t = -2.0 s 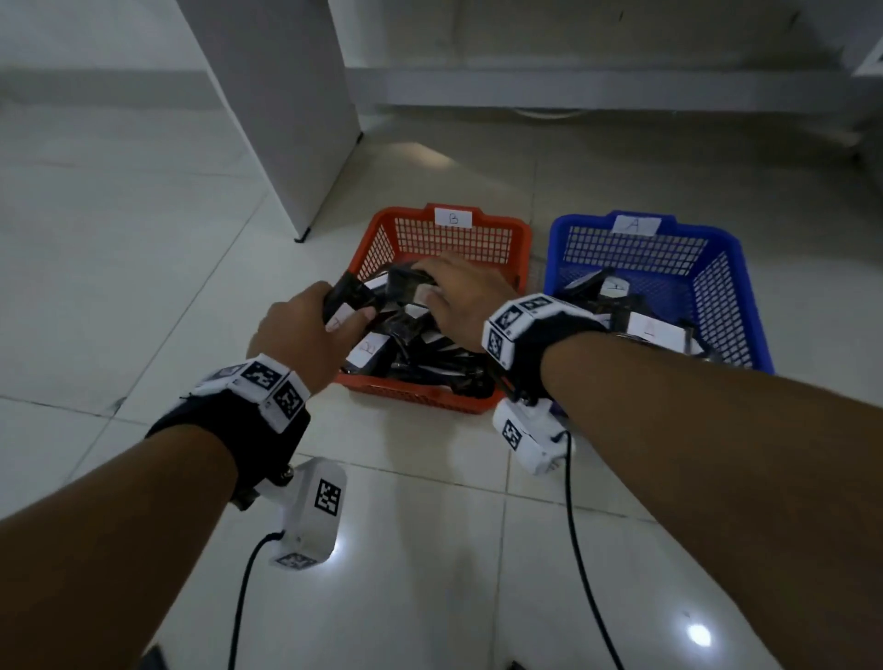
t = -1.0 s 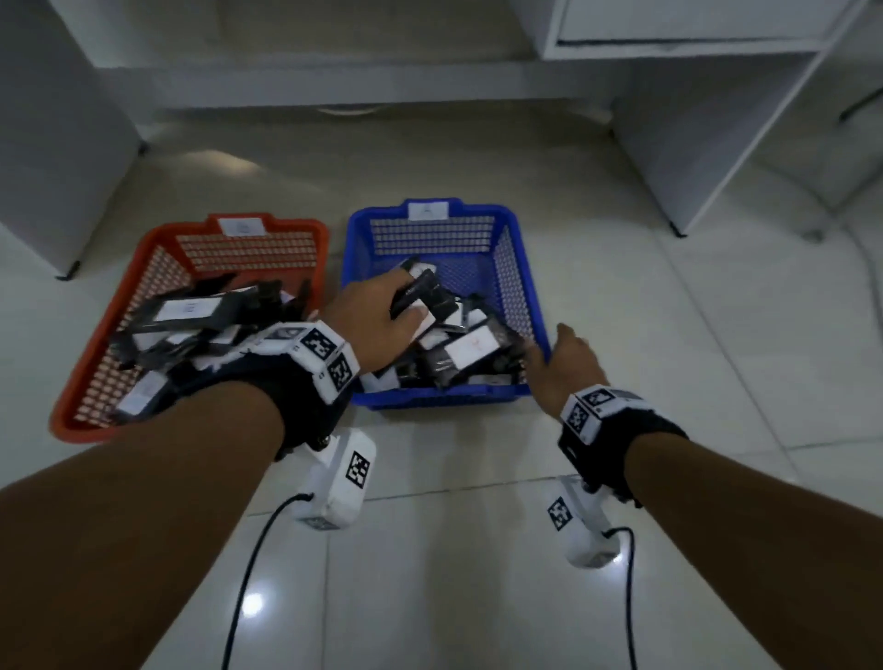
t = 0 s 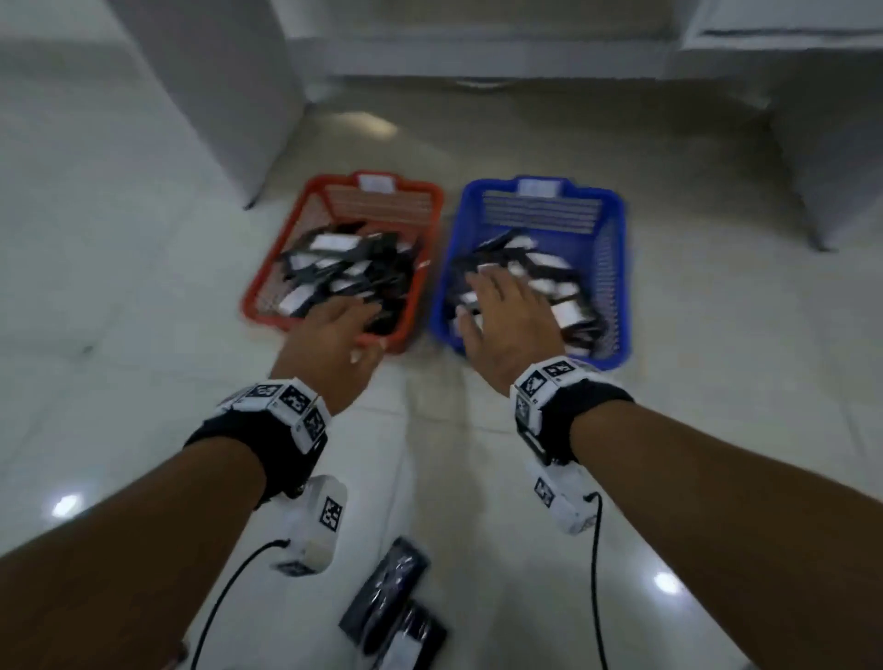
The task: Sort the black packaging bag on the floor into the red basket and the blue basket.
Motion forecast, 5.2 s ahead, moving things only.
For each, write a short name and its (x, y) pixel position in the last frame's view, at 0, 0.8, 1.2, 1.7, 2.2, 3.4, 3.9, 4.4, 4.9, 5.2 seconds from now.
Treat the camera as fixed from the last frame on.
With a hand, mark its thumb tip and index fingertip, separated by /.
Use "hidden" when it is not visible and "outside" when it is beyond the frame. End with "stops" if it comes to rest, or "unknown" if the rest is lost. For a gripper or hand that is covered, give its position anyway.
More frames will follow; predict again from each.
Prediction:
small black packaging bag with white label: hidden (59, 584) (100, 577) (133, 576) (222, 383) (303, 227) hidden hidden hidden hidden
black packaging bag labeled B: hidden (136, 644) (140, 596) (216, 497) (306, 346) (332, 219) hidden hidden hidden hidden
black packaging bag labeled A: (385, 591) (385, 591) (385, 591) (385, 591) (385, 591) (385, 591) (385, 591) (397, 588) (390, 509) (406, 476)
black packaging bag labeled A: (408, 642) (408, 642) (408, 642) (408, 642) (408, 642) (408, 642) (408, 642) outside (403, 658) (363, 590)
left hand: (381, 347)/(376, 320) (46, 635)/(30, 595) (87, 591)/(67, 558) (144, 597)/(113, 590) (233, 392)/(215, 389) (304, 241)/(300, 203) (330, 541)/(325, 512) outside/(364, 646) outside/(380, 639) (367, 590)/(353, 583)
right hand: (462, 313)/(472, 280) (167, 628)/(106, 639) (146, 594)/(160, 570) (214, 498)/(215, 481) (288, 364)/(316, 341) (334, 225)/(342, 202) (355, 483)/(339, 451) (403, 608)/(383, 573) (390, 529)/(387, 489) (407, 499)/(414, 480)

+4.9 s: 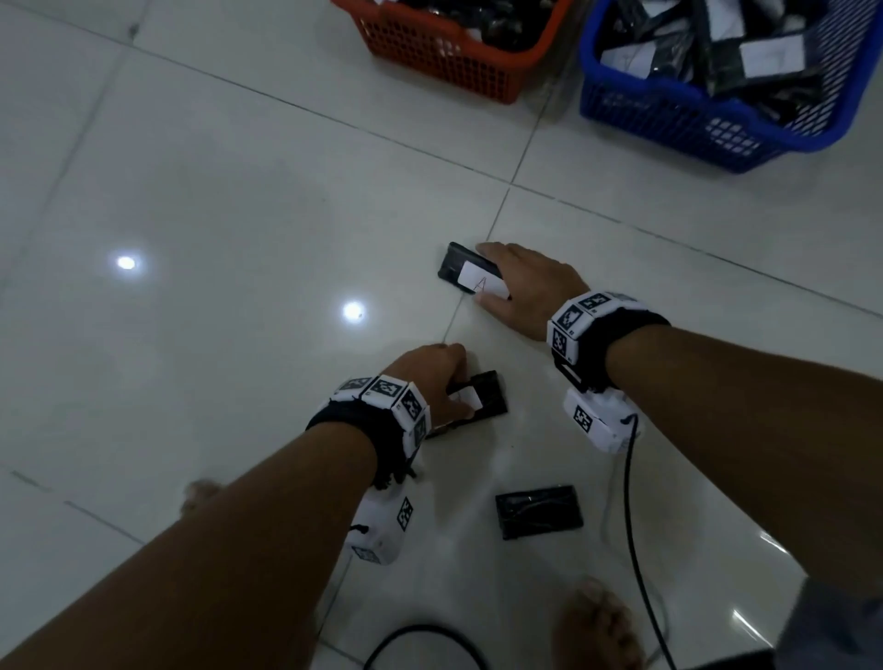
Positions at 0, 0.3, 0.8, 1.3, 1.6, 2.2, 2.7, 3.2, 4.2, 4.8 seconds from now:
black packaging bag labeled A: (476, 273) (501, 243) (610, 63) outside outside hidden hidden hidden hidden hidden
black packaging bag labeled A: (466, 401) (438, 340) (490, 156) outside outside hidden hidden hidden hidden hidden
long black packaging bag: (375, 447) (375, 447) (375, 447) (375, 447) (375, 447) (375, 447) (375, 447) (421, 420) (518, 76) outside
black packaging bag labeled A: (538, 511) (538, 511) (538, 511) (538, 511) (538, 511) (538, 511) (538, 511) (511, 456) (675, 38) outside
left hand: (473, 407)/(454, 377) (452, 334)/(435, 327) (541, 99)/(515, 139) outside outside (574, 171)/(572, 141) (383, 477)/(417, 423) (411, 414)/(405, 403) outside/(574, 35) outside
right hand: (481, 286)/(481, 249) (507, 260)/(514, 244) (626, 73)/(635, 57) outside outside (652, 113)/(679, 53) (511, 482)/(517, 422) (508, 460)/(513, 439) outside/(638, 17) outside

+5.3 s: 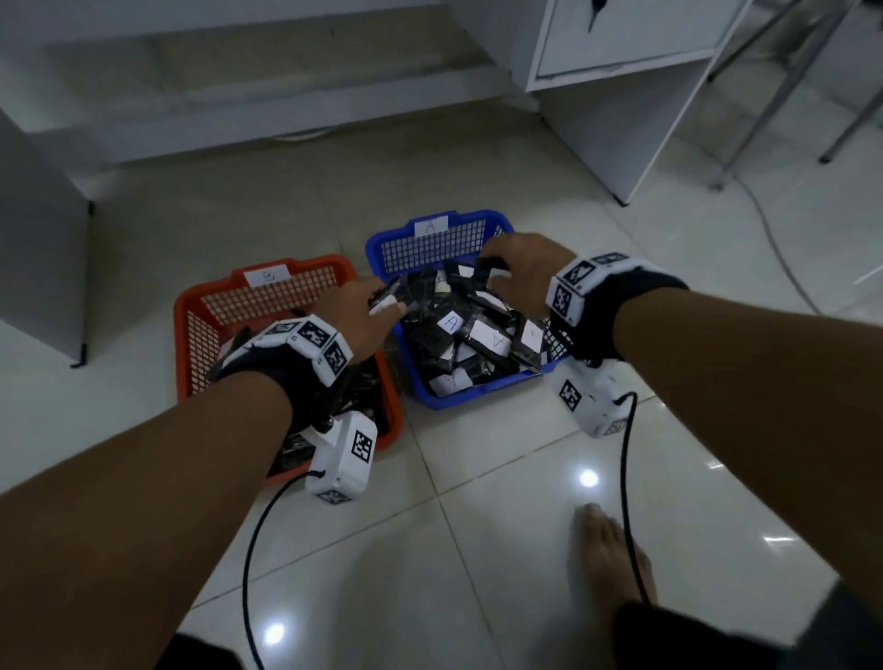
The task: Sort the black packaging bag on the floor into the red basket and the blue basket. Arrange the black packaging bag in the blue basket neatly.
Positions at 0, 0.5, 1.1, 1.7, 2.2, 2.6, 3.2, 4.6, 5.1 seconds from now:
long black packaging bag: (386, 297) (298, 306) (256, 339) hidden hidden hidden hidden hidden hidden
black packaging bag labeled A: (493, 269) (413, 286) hidden hidden hidden hidden hidden hidden hidden
blue plastic basket: (462, 307) (462, 307) (462, 307) (462, 307) (462, 307) (473, 327) (505, 335) (498, 341) (498, 341)
black packaging bag labeled A: hidden hidden hidden hidden hidden hidden (451, 290) (451, 290) (422, 298)
left hand: (405, 300)/(391, 312) (309, 296)/(301, 297) (260, 339)/(253, 314) (429, 289)/(418, 281) (436, 256)/(423, 249) (414, 243)/(398, 226) (441, 259)/(431, 235) (444, 310)/(432, 304) (433, 274)/(416, 277)
right hand: (491, 275)/(480, 263) (417, 290)/(414, 272) (332, 326)/(332, 321) (500, 265)/(493, 251) (482, 250)/(475, 249) (459, 266)/(456, 250) (466, 266)/(474, 269) (476, 262)/(459, 263) (436, 295)/(459, 289)

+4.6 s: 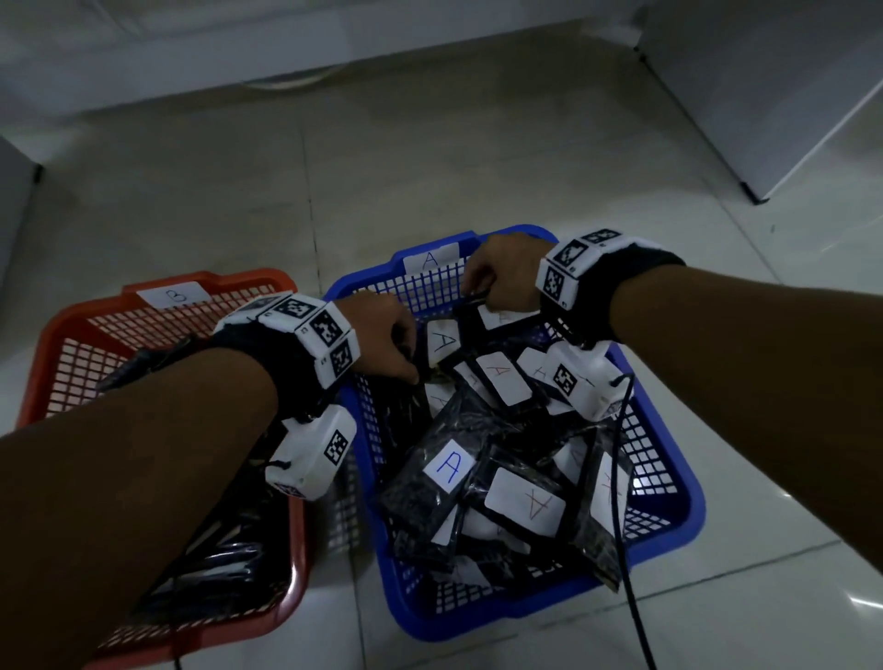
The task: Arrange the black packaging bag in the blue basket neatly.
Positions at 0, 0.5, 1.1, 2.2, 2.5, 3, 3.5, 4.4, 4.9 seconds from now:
black packaging bag labeled A: (441, 341) (394, 349) (423, 344) (402, 328) (402, 328) (402, 328) (402, 328) (402, 328) (392, 328)
black packaging bag labeled A: hidden hidden (481, 305) (450, 348) (443, 328) (480, 290) (493, 282) hidden hidden
left hand: (422, 375)/(408, 360) (408, 318)/(385, 318) (423, 333)/(419, 323) (380, 289)/(376, 279) (381, 288)/(377, 279) (424, 310)/(419, 301) (418, 325)/(428, 310) (370, 291)/(363, 272) (356, 298)/(363, 284)
right hand: (490, 295)/(464, 293) (422, 341)/(458, 335) (488, 303)/(478, 273) (440, 361)/(447, 333) (429, 317)/(422, 312) (481, 273)/(460, 266) (497, 272)/(483, 261) (464, 360)/(457, 347) (399, 319)/(377, 312)

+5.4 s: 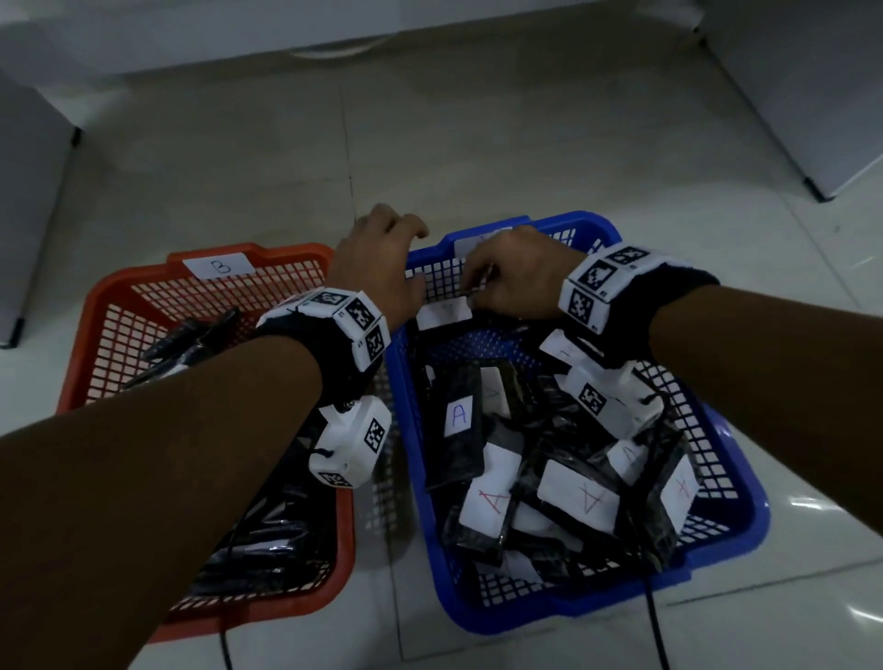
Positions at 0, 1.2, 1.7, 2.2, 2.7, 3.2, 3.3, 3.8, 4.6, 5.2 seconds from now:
blue plastic basket: (559, 421) (566, 442) stops
black packaging bag labeled A: hidden (543, 335) (534, 331) (505, 338) (473, 383) (477, 392) stops
black packaging bag labeled A: hidden hidden hidden hidden hidden (462, 324) (467, 335) (481, 337) (466, 312) hidden
black packaging bag labeled A: hidden hidden hidden hidden hidden hidden hidden (534, 294) (524, 289) (558, 319)
left hand: (419, 278)/(421, 240) (479, 360)/(460, 369) unknown
right hand: (469, 300)/(462, 293) (522, 312)/(532, 292) (507, 305)/(515, 282) (485, 312)/(492, 283) (471, 350)/(468, 335) (497, 313)/(480, 315) (512, 287)/(495, 292) (553, 309)/(537, 280) (534, 306)/(514, 273) (564, 335)/(560, 299)

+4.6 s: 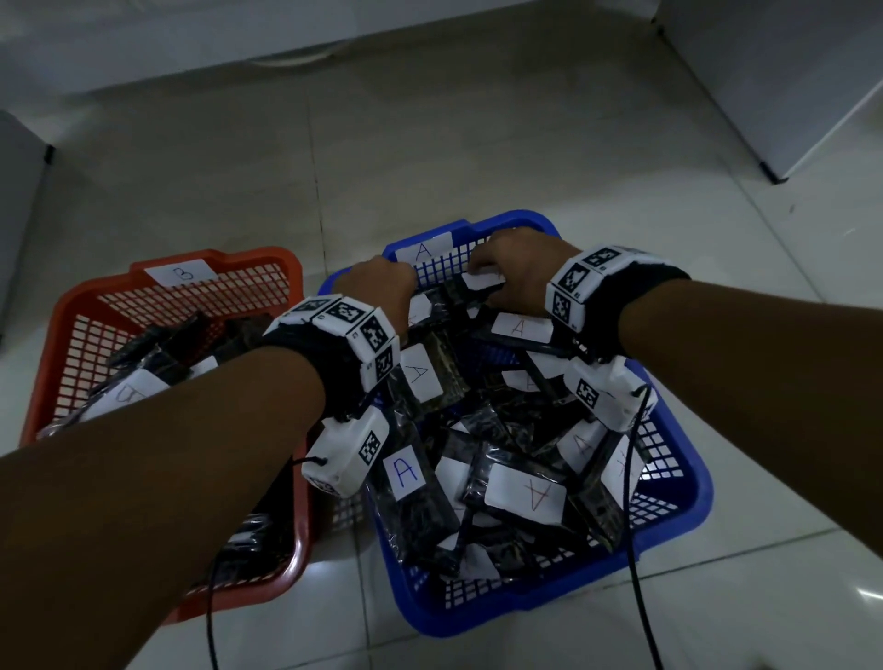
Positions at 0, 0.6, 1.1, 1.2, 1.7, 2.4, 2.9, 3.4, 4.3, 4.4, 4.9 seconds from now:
black packaging bag labeled A: (479, 282) (509, 309) (568, 250) (570, 251) (561, 249) (567, 249) (583, 260) (535, 274) (497, 294) (494, 294) (490, 305)
black packaging bag labeled A: hidden hidden hidden hidden (545, 338) (525, 333) (516, 339) (506, 346) (432, 356) (424, 357) (433, 353)
left hand: (393, 327)/(395, 293) (499, 351)/(482, 350) (518, 369)/(567, 343) (521, 375)/(558, 339) (531, 352)/(521, 322) (533, 361)/(517, 289) (557, 406)/(576, 366) (459, 340)/(448, 316) unknown
right hand: (487, 297)/(470, 267) (515, 324)/(511, 290) (562, 269)/(563, 238) (564, 268)/(563, 238) (559, 263)/(558, 237) (563, 261)/(563, 236) (578, 269)/(579, 251) (540, 278)/(532, 266) (505, 363)/(467, 314) (494, 368)/(475, 313) (502, 305)/(488, 288)

